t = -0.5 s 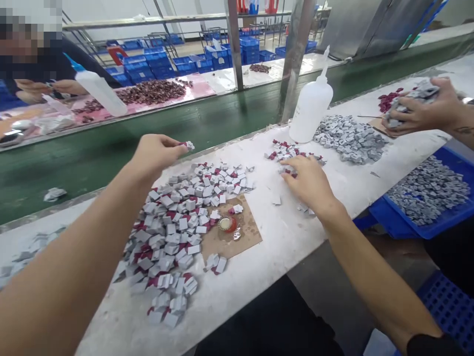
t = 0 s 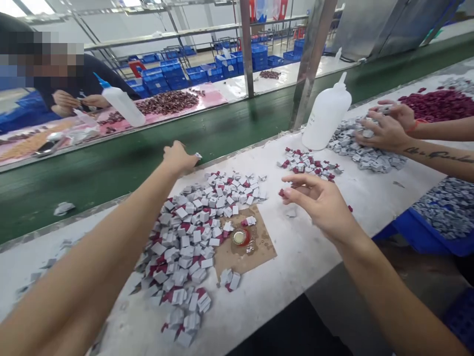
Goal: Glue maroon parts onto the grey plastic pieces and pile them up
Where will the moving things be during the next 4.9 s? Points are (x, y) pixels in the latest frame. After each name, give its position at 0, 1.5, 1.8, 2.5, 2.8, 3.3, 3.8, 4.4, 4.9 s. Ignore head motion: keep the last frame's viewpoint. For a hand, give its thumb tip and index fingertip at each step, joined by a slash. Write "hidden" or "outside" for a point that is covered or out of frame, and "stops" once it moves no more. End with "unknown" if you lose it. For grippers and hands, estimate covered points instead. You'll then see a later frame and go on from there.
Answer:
grey piece with maroon part: (284, 193) (230, 277) (229, 270) (231, 271) (232, 266) (230, 289) (244, 281) (243, 219) (204, 159)
small grey plastic piece: hidden outside outside outside outside (217, 280) (234, 272) hidden hidden
right hand: (284, 188)/(282, 182) (254, 257)/(250, 248) (250, 253)/(246, 246) (252, 253)/(248, 245) (250, 252)/(242, 246) (251, 267)/(244, 258) (254, 274)/(245, 270) (275, 217)/(267, 203) (300, 171)/(294, 166)

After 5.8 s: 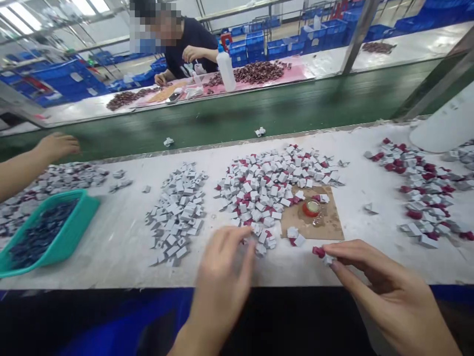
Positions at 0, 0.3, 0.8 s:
grey piece with maroon part: (323, 255) (318, 254) (327, 244)
left hand: (251, 243)/(254, 231) (197, 229)/(194, 223) (202, 229)/(205, 226)
right hand: (328, 260)/(322, 256) (322, 259)/(318, 251) (332, 250)/(326, 240)

